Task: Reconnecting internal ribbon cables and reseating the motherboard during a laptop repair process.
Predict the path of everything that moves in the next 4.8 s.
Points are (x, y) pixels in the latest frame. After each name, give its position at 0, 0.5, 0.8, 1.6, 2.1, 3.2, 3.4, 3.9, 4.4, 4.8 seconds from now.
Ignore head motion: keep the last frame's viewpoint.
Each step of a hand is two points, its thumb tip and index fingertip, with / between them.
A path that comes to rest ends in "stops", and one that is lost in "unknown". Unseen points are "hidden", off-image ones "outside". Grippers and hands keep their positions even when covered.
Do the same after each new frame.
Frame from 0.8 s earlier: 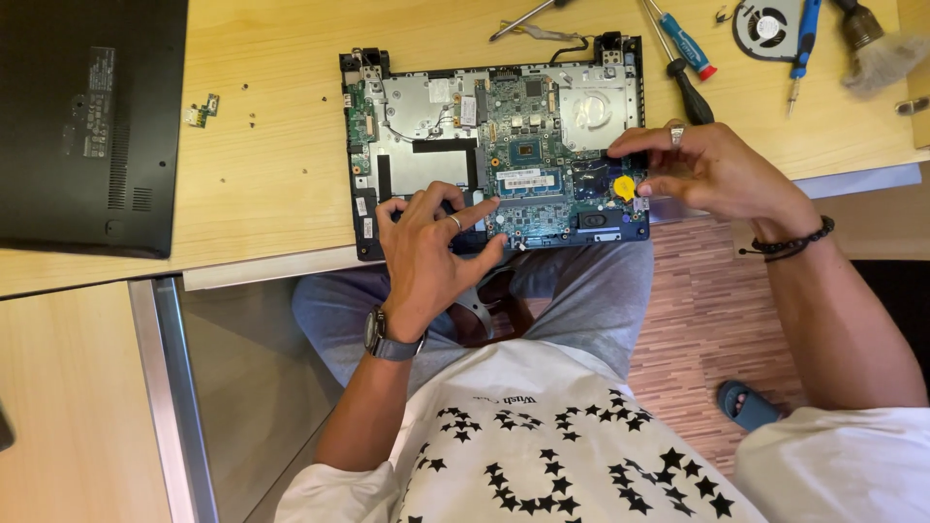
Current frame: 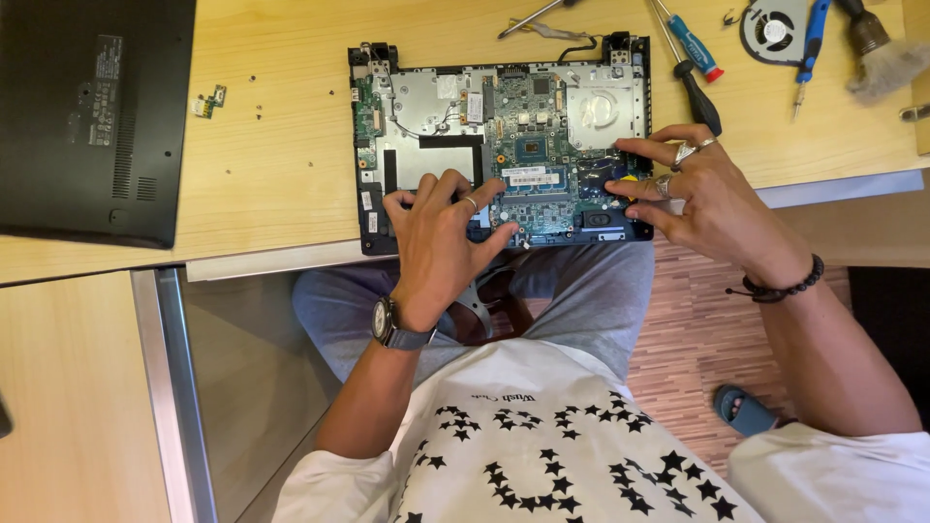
left hand: (515, 226)/(501, 189) (523, 230)/(518, 189) (543, 227)/(541, 193) (548, 236)/(541, 189) (547, 231)/(541, 187) (546, 228)/(539, 186) (549, 228)/(540, 185) (552, 226)/(543, 184) stops
right hand: (629, 214)/(611, 187) (633, 215)/(614, 190) (633, 217)/(612, 191) (639, 216)/(619, 169) (618, 225)/(614, 212) (589, 227)/(594, 217) (599, 225)/(600, 210) (588, 228)/(602, 216) (603, 228)/(649, 148) (604, 225)/(654, 139)

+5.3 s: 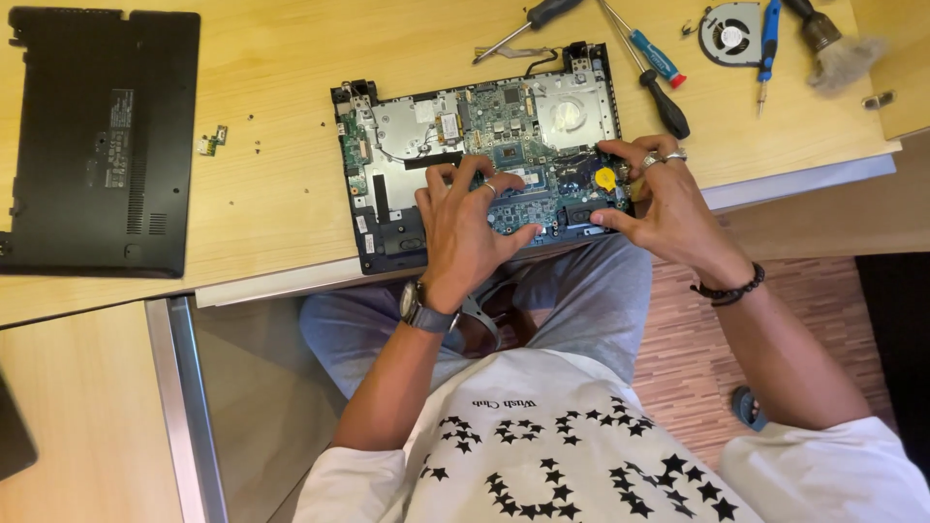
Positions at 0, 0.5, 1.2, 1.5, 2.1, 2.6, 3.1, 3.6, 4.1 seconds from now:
left hand: (531, 233)/(519, 191) (520, 228)/(519, 184) (429, 166)/(417, 131) (447, 146)/(442, 108) (452, 141)/(443, 115) (454, 137)/(450, 111) (455, 139)/(453, 110) (384, 148)/(384, 125) (447, 244)/(451, 243)
right hand: (592, 219)/(600, 140) (594, 224)/(602, 145) (522, 209)/(516, 134) (497, 214)/(490, 134) (496, 171)/(477, 82) (497, 170)/(480, 85) (496, 172)/(477, 85) (590, 132)/(617, 45) (629, 187)/(644, 159)

